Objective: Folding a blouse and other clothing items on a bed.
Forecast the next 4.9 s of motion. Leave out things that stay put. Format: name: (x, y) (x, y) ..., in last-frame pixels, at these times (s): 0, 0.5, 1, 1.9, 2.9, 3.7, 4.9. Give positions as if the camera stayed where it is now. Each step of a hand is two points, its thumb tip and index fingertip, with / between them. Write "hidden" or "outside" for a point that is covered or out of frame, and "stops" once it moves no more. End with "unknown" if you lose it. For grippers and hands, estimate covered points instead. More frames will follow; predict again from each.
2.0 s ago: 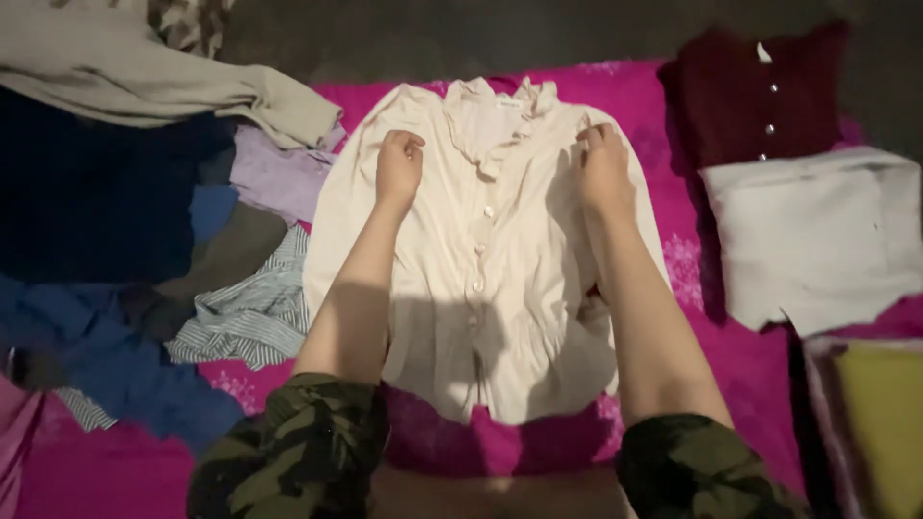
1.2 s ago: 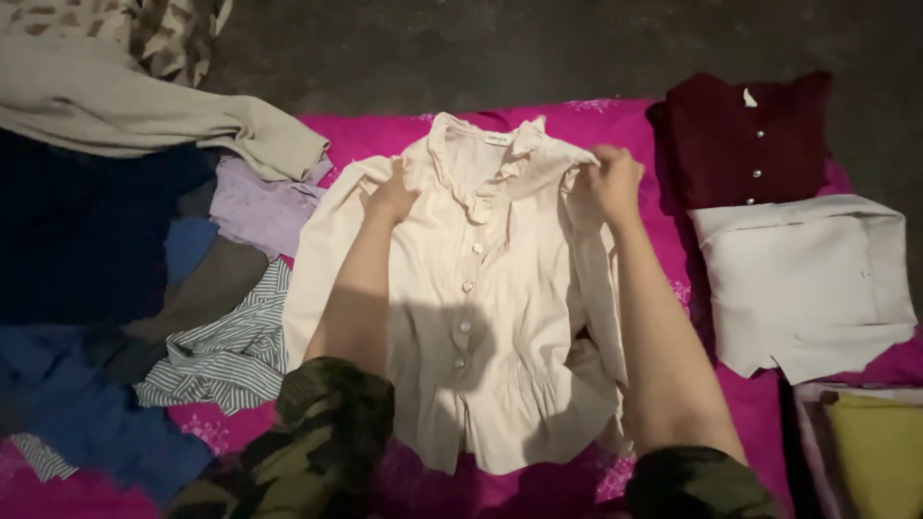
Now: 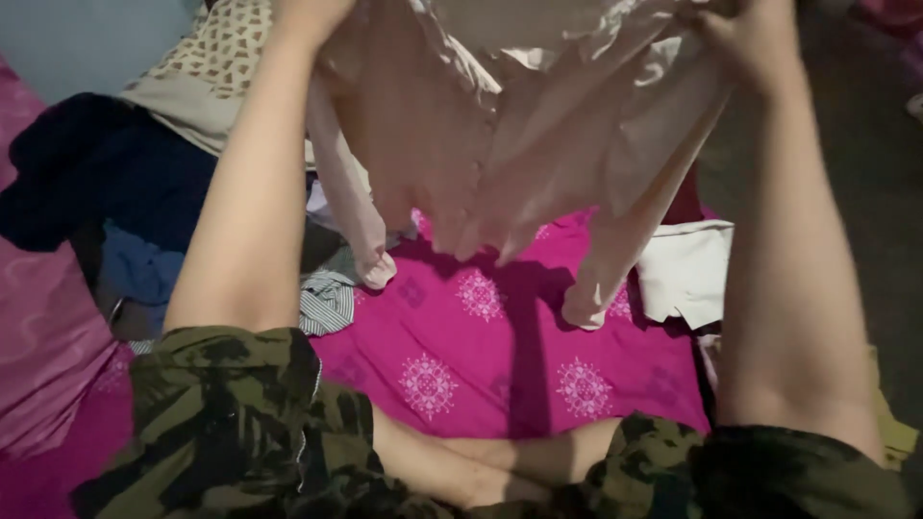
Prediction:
cream ruffled blouse: (512, 123) (515, 142) (541, 170) (516, 260) (472, 295) (448, 272) (448, 290)
right hand: (689, 31)/(692, 15) (739, 15)/outside (753, 70)/(751, 56) (429, 360)/(429, 349) (568, 336)/(566, 323) (566, 273)/(571, 257) (588, 375)/(594, 377)

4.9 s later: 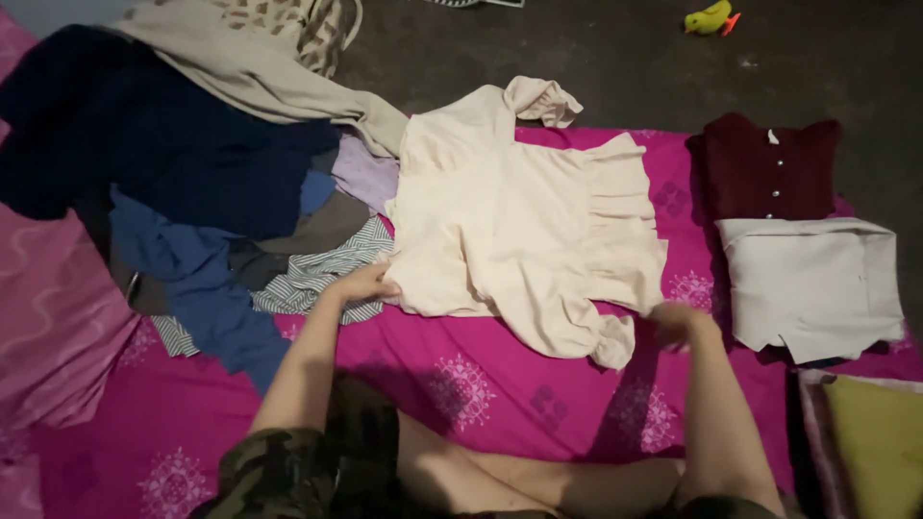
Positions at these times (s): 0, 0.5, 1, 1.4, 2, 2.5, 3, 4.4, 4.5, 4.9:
cream ruffled blouse: (512, 223) (522, 220) (532, 208) (533, 210) (538, 200) (545, 212) (543, 221) (519, 214) (520, 214) (522, 200)
left hand: (400, 292)/(407, 279) (430, 279)/(427, 271) (413, 266)/(412, 259) (426, 268)/(428, 260) (403, 263)/(408, 257) (402, 275)/(409, 270) (385, 287)/(395, 282) (436, 278)/(432, 277) (421, 284)/(412, 283) (415, 253)/(409, 242)
right hand: (655, 324)/(660, 326) (645, 316)/(641, 346) (713, 136)/(714, 122) (637, 256)/(653, 240) (754, 277)/(742, 250) (726, 322)/(710, 317) (745, 344)/(731, 335) (628, 200)/(631, 204) (637, 184)/(637, 187) outside

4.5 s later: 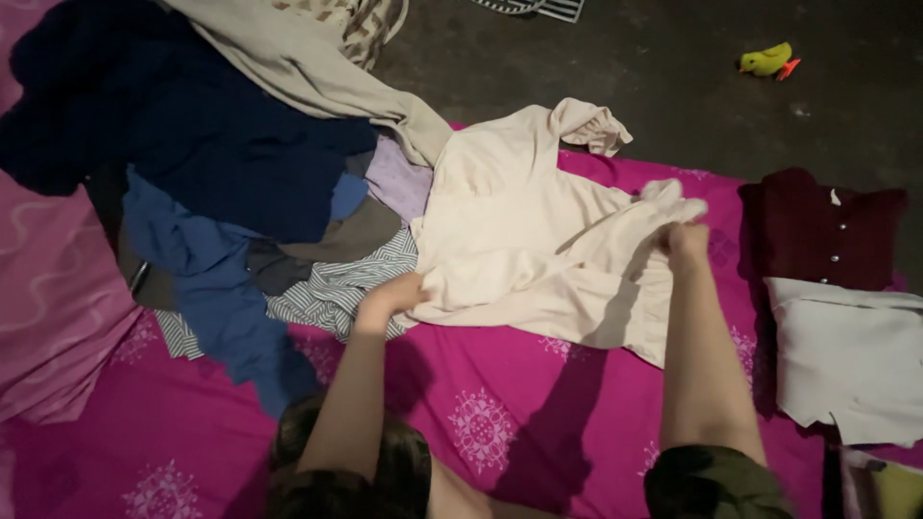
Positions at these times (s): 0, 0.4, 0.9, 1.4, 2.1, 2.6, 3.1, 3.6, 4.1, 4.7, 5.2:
cream ruffled blouse: (541, 238) (550, 229) (545, 229) (550, 245) (548, 245) (546, 239) (546, 239) (533, 242) (537, 249) (543, 275) (528, 269)
left hand: (434, 298)/(424, 296) (433, 269)/(429, 257) (422, 268)/(425, 253) (420, 269)/(417, 260) (414, 266)/(424, 258) (458, 278)/(472, 250) (383, 248)/(378, 223) (395, 218)/(400, 211) (438, 194)/(430, 181) (418, 269)/(425, 257) (424, 255)/(427, 245)
right hand: (664, 222)/(663, 225) (770, 51)/(762, 46) (723, 98)/(715, 96) (790, 296)/(746, 293) (775, 330)/(777, 339) (608, 301)/(617, 274) (669, 321)/(692, 306) (658, 250)/(662, 236) (624, 236)/(626, 202) (662, 295)/(657, 284) (552, 197)/(549, 192)

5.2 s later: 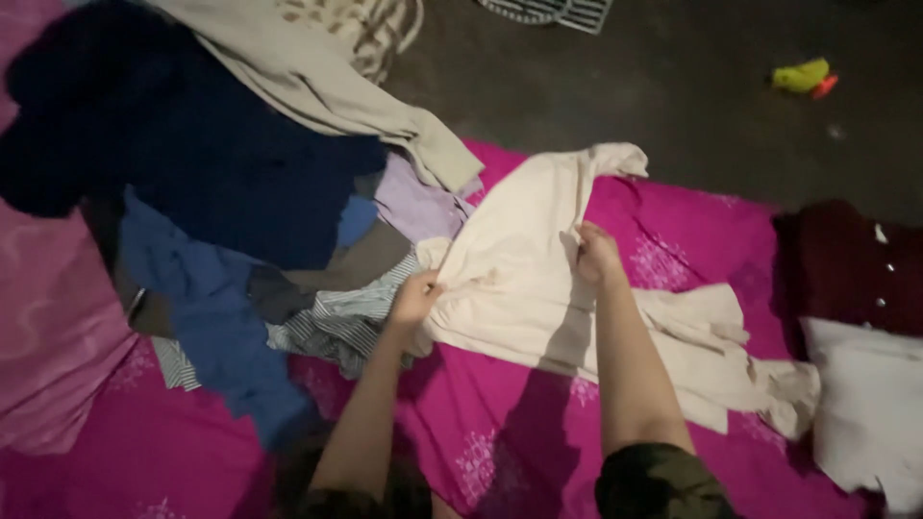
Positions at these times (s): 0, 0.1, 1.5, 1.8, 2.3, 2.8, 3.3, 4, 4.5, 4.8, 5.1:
cream ruffled blouse: (555, 303) (557, 302) (562, 324) (562, 329) (561, 332) (565, 332) (566, 342) (577, 334) (576, 334) (572, 325) (582, 313)
left hand: (446, 285)/(449, 274) (449, 284)/(450, 273) (441, 292)/(443, 266) (439, 292)/(445, 273) (428, 270)/(433, 259) (434, 274)/(439, 252) (429, 250)/(439, 243) (429, 261)/(440, 258) (435, 276)/(448, 249) (436, 247)/(439, 237) (455, 243)/(479, 220)
right hand: (583, 225)/(580, 220) (582, 219)/(575, 215) (658, 243)/(694, 229) (661, 251)/(704, 242) (743, 355)/(731, 355) (531, 497)/(502, 470) (595, 435)/(579, 422) (820, 361)/(790, 343) (656, 314)/(691, 295) (673, 328)/(691, 321) (666, 306)/(698, 282)

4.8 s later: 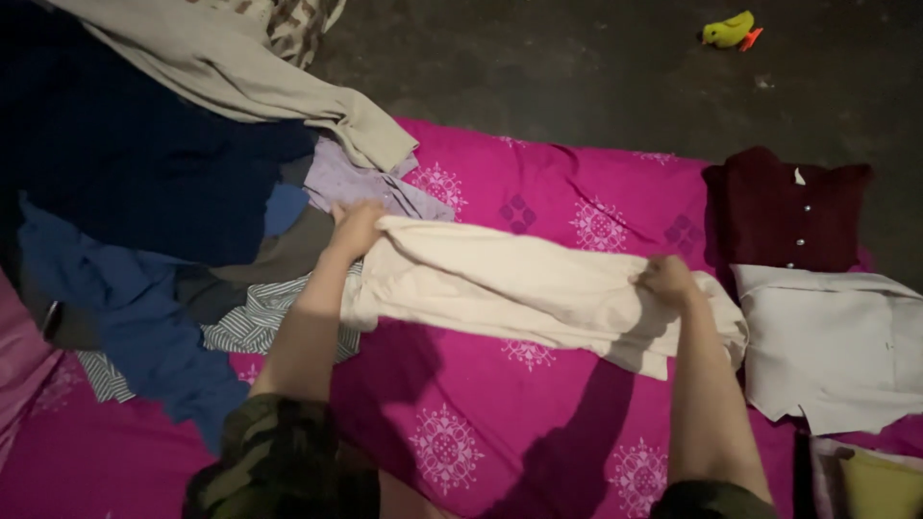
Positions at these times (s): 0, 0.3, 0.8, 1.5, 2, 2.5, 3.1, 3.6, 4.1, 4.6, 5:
cream ruffled blouse: (534, 288) (541, 276) (537, 281) (544, 267) (553, 262) (482, 249) (471, 248) (457, 253) (518, 274) (496, 272) (480, 275)
left hand: (390, 228)/(391, 217) (407, 221)/(429, 195) (480, 261)/(479, 231) (478, 247)/(481, 214) (516, 232)/(536, 228) (447, 249)/(491, 239) (432, 246)/(466, 226) (490, 269)/(488, 236) (547, 293)/(539, 257) (462, 240)/(474, 251) (459, 252)/(454, 247)
right hand: (629, 279)/(646, 271) (619, 259)/(646, 232) (588, 285)/(600, 256) (688, 307)/(707, 327) (608, 253)/(625, 249) (589, 256)/(586, 248) (502, 271)/(518, 240) (525, 265)/(545, 252) (597, 266)/(606, 267) (468, 263)/(483, 258) (501, 273)/(511, 254)

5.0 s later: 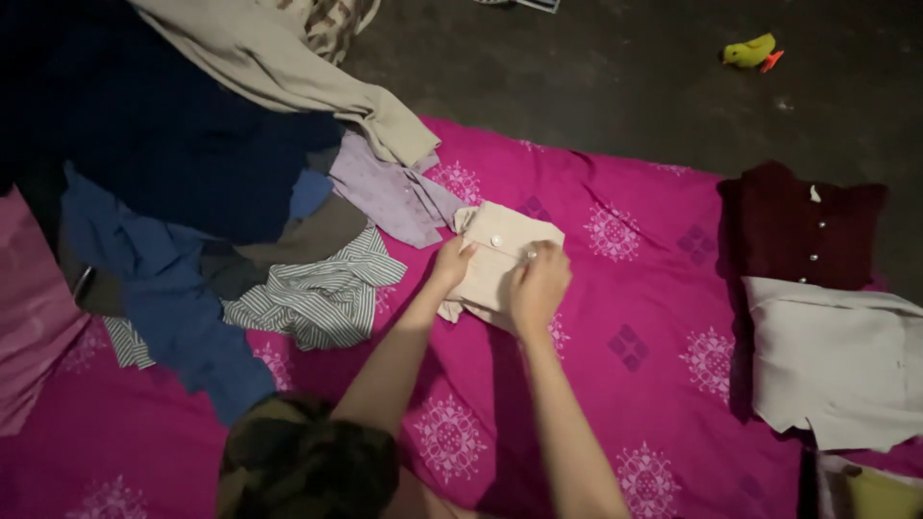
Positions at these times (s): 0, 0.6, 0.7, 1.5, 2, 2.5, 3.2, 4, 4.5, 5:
cream ruffled blouse: (498, 264) (495, 269) (494, 269) (544, 261) (547, 261) (550, 264) (540, 273) (553, 269) (537, 270) (614, 230)
left hand: (477, 242)/(472, 237) (458, 249)/(461, 243) (455, 248)/(460, 244) (494, 261)/(494, 262) (507, 277)/(499, 266) (499, 264)/(493, 250) (524, 266)/(520, 235) (528, 266)/(527, 244) (511, 264)/(502, 268) (575, 221)/(572, 214)
right hand: (520, 261)/(530, 243) (527, 268)/(536, 264) (524, 269)/(533, 264) (577, 283)/(586, 272) (581, 288)/(589, 292) (606, 277)/(615, 266) (558, 277)/(571, 250) (581, 302)/(575, 296) (558, 282)/(563, 297) (635, 258)/(637, 245)

